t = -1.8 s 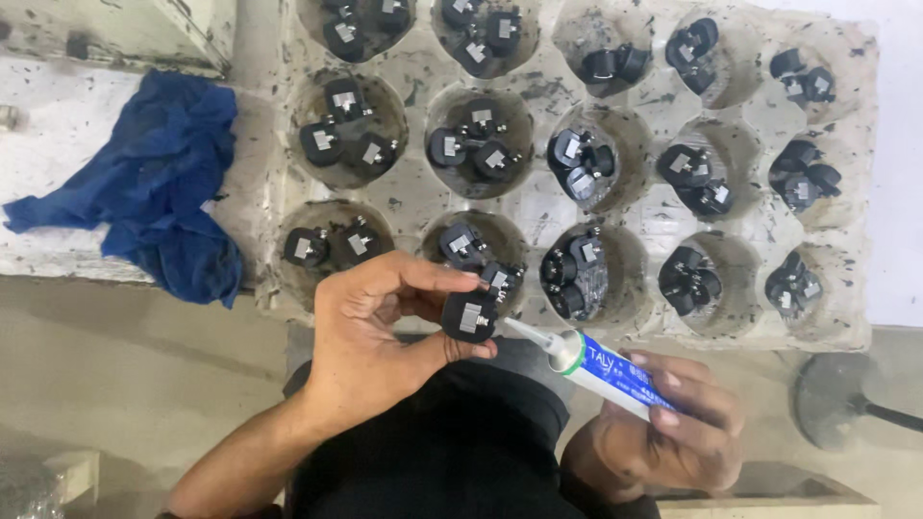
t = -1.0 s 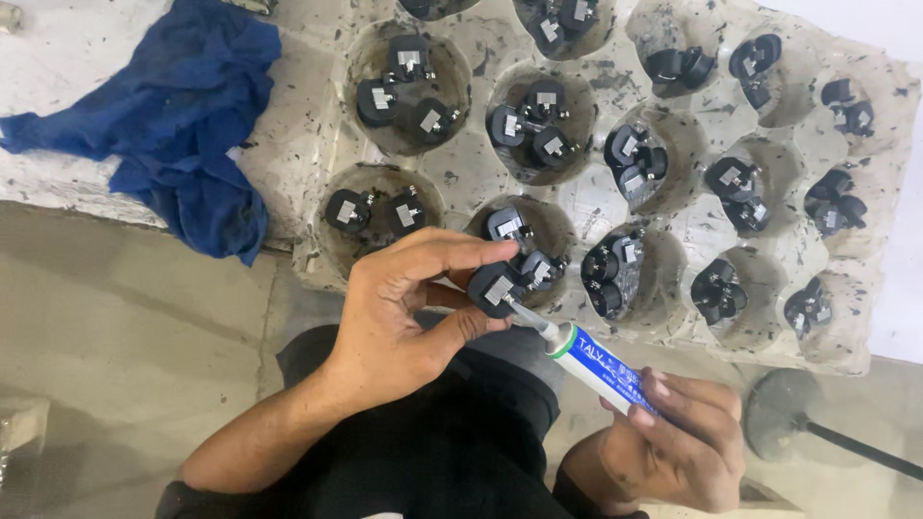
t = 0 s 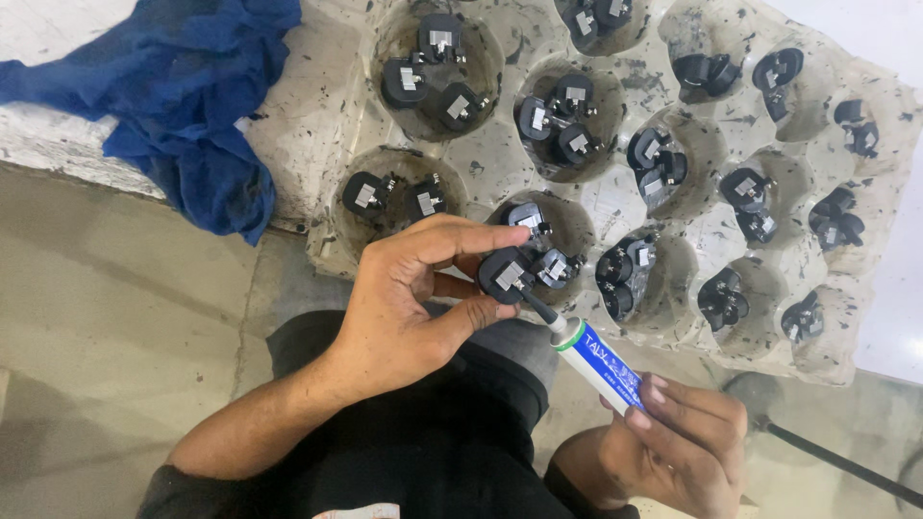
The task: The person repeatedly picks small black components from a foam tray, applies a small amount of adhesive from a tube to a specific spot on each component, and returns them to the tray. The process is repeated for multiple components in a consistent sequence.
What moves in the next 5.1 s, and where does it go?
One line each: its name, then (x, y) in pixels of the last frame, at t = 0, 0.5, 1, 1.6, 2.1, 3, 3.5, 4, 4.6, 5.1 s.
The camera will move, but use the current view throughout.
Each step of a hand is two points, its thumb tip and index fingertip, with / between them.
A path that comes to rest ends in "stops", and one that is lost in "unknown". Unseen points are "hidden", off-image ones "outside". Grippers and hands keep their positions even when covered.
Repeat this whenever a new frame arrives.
blue and white adhesive tube: (597, 363) (600, 366) (599, 372) (617, 379) (613, 373) (753, 414) (749, 399) (740, 394) (773, 414) (738, 327)
small black component with metal terminals: (505, 274) (507, 272) (512, 277) (527, 313) (528, 306) (646, 81) hidden hidden hidden (703, 33)
small black component with metal terminals: (691, 71) (691, 71) (691, 71) (691, 71) (691, 71) (691, 71) (691, 71) (708, 105) (740, 171) (667, 397)
left hand: (505, 304)/(523, 233) (505, 303)/(526, 230) (519, 310)/(532, 240) (528, 344)/(546, 274) (517, 333)/(541, 275) (636, 130)/(664, 57) unknown
right hand: (630, 376)/(641, 408) (633, 381)/(645, 411) (629, 391)/(647, 417) (646, 398)/(664, 428) (641, 384)/(658, 423) (763, 420)/(786, 444) (753, 407)/(788, 423) (747, 407)/(768, 421) (784, 441)/(805, 440) (747, 356)/(744, 323)

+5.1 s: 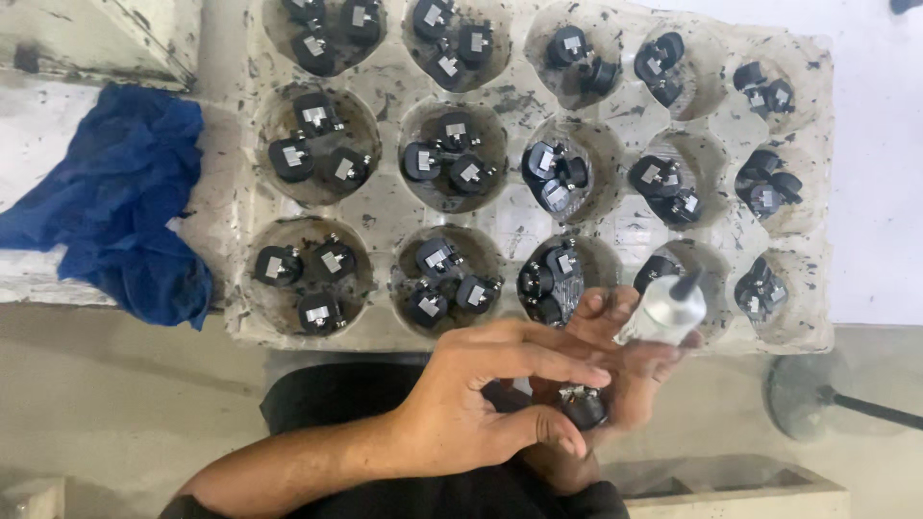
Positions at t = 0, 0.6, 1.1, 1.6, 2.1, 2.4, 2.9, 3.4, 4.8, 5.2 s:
blue and white adhesive tube: (665, 314) (548, 386) (551, 375) (547, 371) (547, 376) (548, 375) (582, 383) (561, 371) (749, 407) (721, 384)
small black component with metal terminals: (581, 405) (422, 311) (420, 303) (422, 301) (424, 300) (422, 298) (451, 323) (453, 323) hidden hidden
left hand: (568, 449)/(585, 385) (440, 330)/(427, 278) (426, 324)/(419, 261) (426, 327)/(427, 262) (426, 329)/(431, 261) (429, 327)/(429, 259) (458, 353)/(464, 282) (449, 349)/(465, 287) (589, 69)/(565, 48) (555, 98)/(542, 49)
right hand: (677, 344)/(672, 309) (588, 421)/(619, 417) (584, 381)/(615, 412) (556, 415)/(595, 416) (555, 429)/(594, 418) (558, 430)/(596, 421) (603, 395)/(636, 425) (584, 387)/(614, 420) (752, 423)/(787, 462) (736, 403)/(769, 441)

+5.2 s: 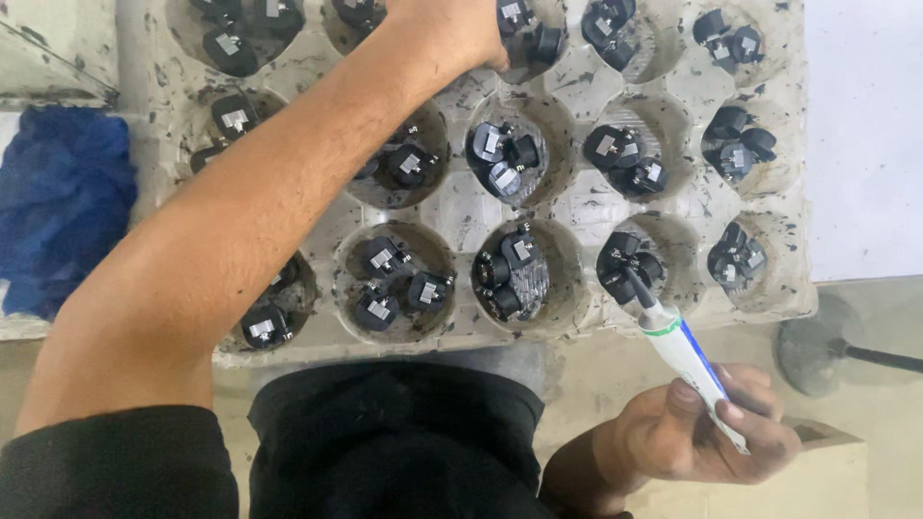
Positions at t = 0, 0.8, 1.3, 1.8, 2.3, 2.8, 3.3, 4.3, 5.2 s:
blue and white adhesive tube: (687, 359) (687, 360) (602, 370) (521, 381) (487, 378) (486, 380) (492, 383) (503, 383) (491, 372)
small black component with metal terminals: (545, 45) (474, 182) (395, 336) (336, 321) (326, 317) (323, 321) (318, 321) (368, 349) (339, 337)
left hand: (503, 69)/(484, 17) (594, 34)/(609, 2) (422, 350)/(367, 306) (365, 338)/(342, 292) (354, 336)/(331, 281) (353, 340)/(331, 279) (350, 341)/(327, 279) (377, 377)/(386, 310) (333, 354)/(370, 303)
right hand: (701, 378)/(738, 414) (696, 381)/(733, 407) (611, 386)/(654, 395) (534, 387)/(579, 412) (497, 387)/(546, 408) (501, 396)/(531, 417) (505, 395)/(530, 425) (519, 390)/(558, 428) (505, 379)/(546, 407)

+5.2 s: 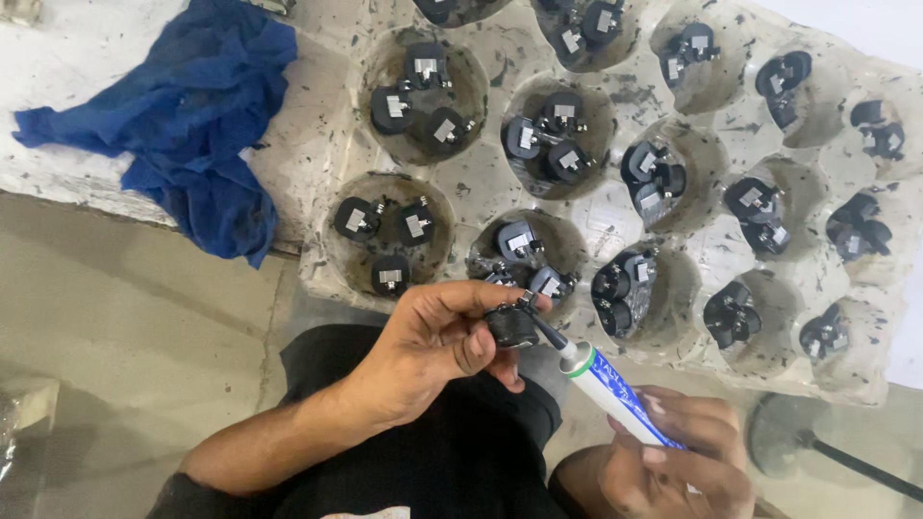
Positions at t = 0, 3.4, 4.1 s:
blue and white adhesive tube: (607, 391) (786, 442) (625, 388)
small black component with metal terminals: (511, 323) hidden (720, 89)
small black component with metal terminals: (796, 66) outside (593, 299)
left hand: (491, 336)/(526, 296) (832, 220)/(880, 179) (551, 315)/(559, 267)
right hand: (621, 401)/(666, 440) (788, 464)/(789, 484) (628, 400)/(675, 444)

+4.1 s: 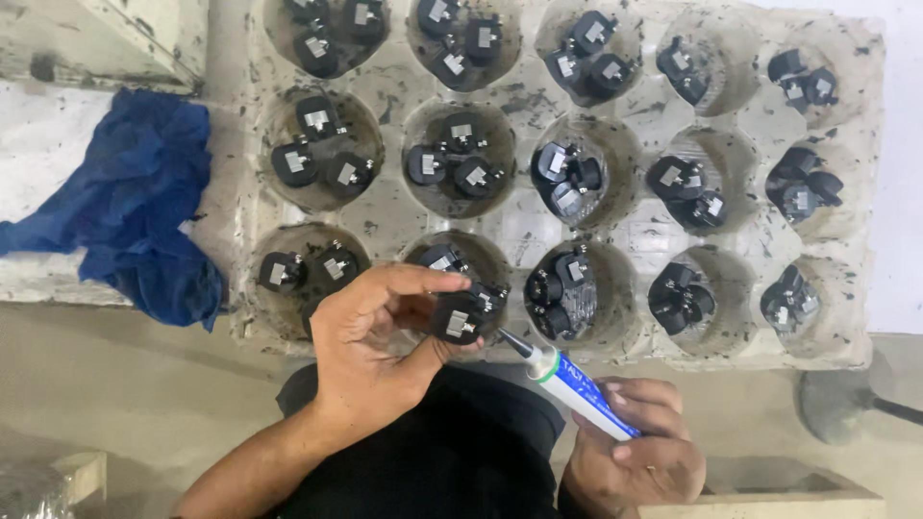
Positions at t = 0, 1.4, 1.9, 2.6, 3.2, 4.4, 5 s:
blue and white adhesive tube: (574, 389) (560, 407) (562, 412) (576, 423) (567, 421) (725, 451) (706, 427)
small black component with metal terminals: (459, 319) (441, 330) (440, 336) (472, 373) (459, 369) hidden hidden
left hand: (465, 332)/(456, 285) (447, 356)/(455, 287) (457, 366)/(458, 295) (472, 400)/(488, 337) (448, 389)/(472, 335) unknown
right hand: (579, 401)/(629, 441) (585, 420)/(610, 467) (586, 426)/(613, 475) (601, 425)/(631, 481) (588, 439)/(624, 477) (740, 482)/outside (723, 457)/(755, 496)

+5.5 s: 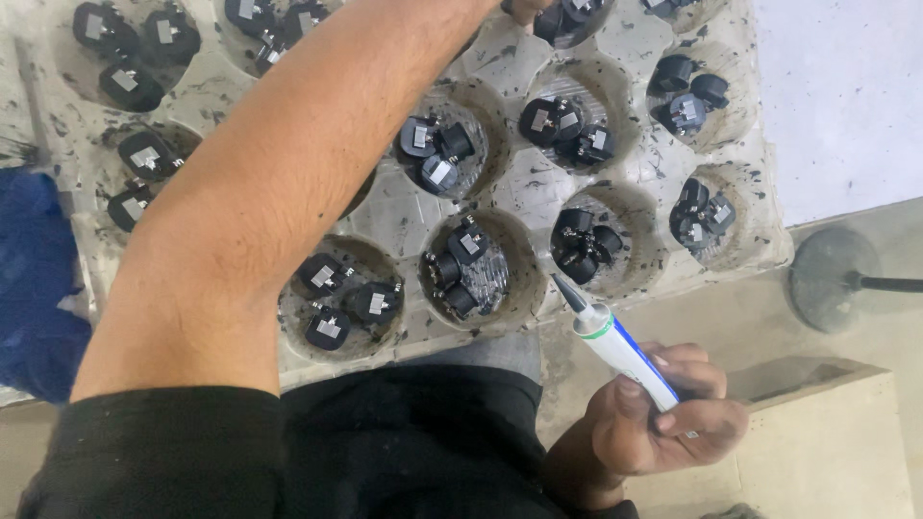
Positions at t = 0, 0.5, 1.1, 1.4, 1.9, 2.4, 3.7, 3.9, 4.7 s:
blue and white adhesive tube: (622, 353) (666, 357) (515, 376) (469, 396) (453, 397) (449, 402) (457, 408) (458, 403) (484, 405)
small black component with metal terminals: hidden hidden (265, 370) (215, 380) (195, 391) (202, 394) (242, 422) (238, 418) (225, 429)
right hand: (636, 376)/(679, 409) (671, 382)/(701, 403) (535, 370)/(583, 397) (497, 398)/(538, 420) (470, 389)/(504, 439) (458, 414)/(504, 448) (474, 395)/(516, 444) (476, 390)/(516, 439) (503, 404)/(555, 442)

